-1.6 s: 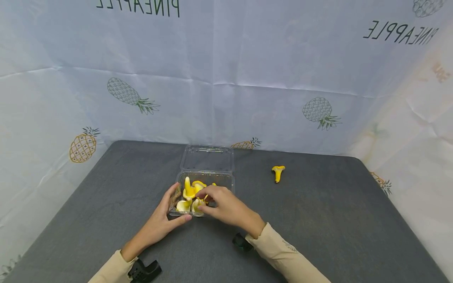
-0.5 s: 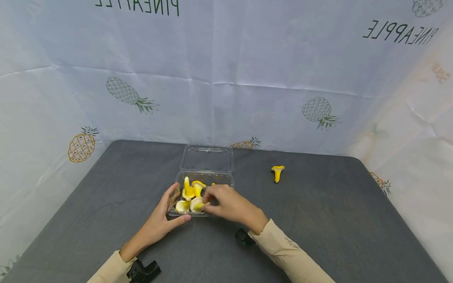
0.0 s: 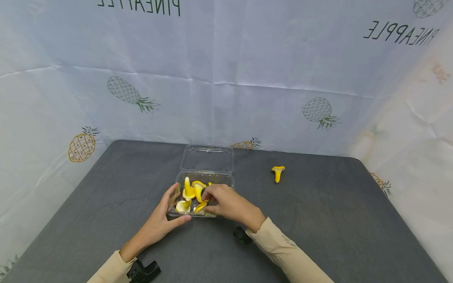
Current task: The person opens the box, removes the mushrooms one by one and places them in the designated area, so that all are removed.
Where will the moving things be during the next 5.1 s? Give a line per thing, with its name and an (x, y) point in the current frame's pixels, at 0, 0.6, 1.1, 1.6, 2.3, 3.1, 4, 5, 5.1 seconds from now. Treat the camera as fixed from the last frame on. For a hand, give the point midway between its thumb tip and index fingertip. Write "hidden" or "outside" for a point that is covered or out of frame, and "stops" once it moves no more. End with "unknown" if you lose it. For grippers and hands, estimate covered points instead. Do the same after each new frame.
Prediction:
yellow chanterelle mushroom: (202, 206) (201, 205) (202, 205) (201, 206) (202, 199) (199, 202) (200, 201) (210, 190) (213, 188)
right hand: (201, 210) (198, 210) (196, 211) (196, 210) (199, 200) (198, 209) (196, 204) (204, 191) (207, 190)

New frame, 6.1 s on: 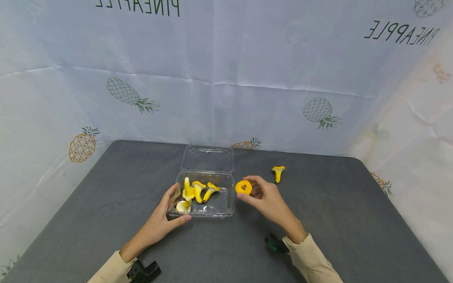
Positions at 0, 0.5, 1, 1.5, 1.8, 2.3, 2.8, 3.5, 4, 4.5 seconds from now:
yellow chanterelle mushroom: (244, 189) (254, 188) (265, 187) (276, 188) (280, 189) stops
right hand: (240, 189) (251, 189) (262, 186) (274, 185) (278, 186) (280, 187) (280, 190) (281, 189) (284, 187) (283, 186)

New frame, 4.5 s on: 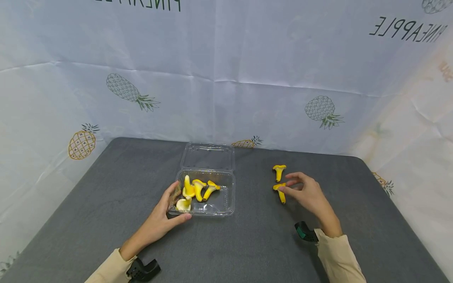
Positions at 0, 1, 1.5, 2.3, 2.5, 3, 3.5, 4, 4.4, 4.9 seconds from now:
right hand: (284, 185) (262, 193) (248, 193) (227, 190) (221, 191) (204, 199) (190, 205) (180, 206) (184, 206) (189, 208)

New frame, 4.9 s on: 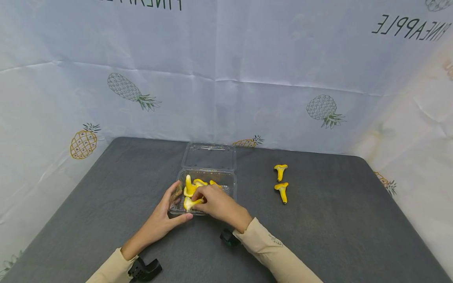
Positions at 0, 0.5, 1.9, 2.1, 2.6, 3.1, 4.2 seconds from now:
yellow chanterelle mushroom: (191, 204) (193, 204) (193, 202) (192, 202) (194, 197) (200, 190) (223, 180)
right hand: (190, 208) (191, 205) (190, 203) (190, 205) (190, 199) (196, 193) (221, 182)

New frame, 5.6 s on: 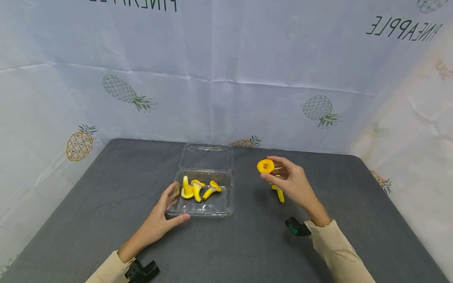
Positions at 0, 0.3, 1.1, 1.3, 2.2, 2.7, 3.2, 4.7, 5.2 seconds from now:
yellow chanterelle mushroom: (266, 167) (274, 167) (289, 168) (291, 168) (296, 171) stops
right hand: (265, 169) (273, 167) (290, 164) (291, 164) (297, 168) (296, 169) (296, 169) (300, 170) (295, 167)

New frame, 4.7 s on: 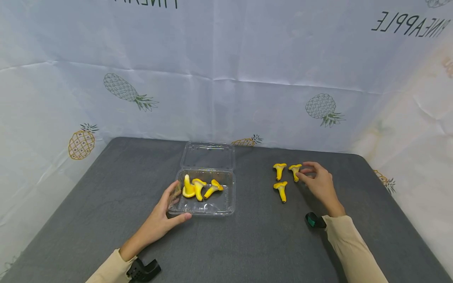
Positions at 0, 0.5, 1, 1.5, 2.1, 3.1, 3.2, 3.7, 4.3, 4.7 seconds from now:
right hand: (303, 170) (297, 166) (286, 166) (271, 168) (250, 171) (226, 176) (225, 177) (216, 184) (211, 187) (212, 187)

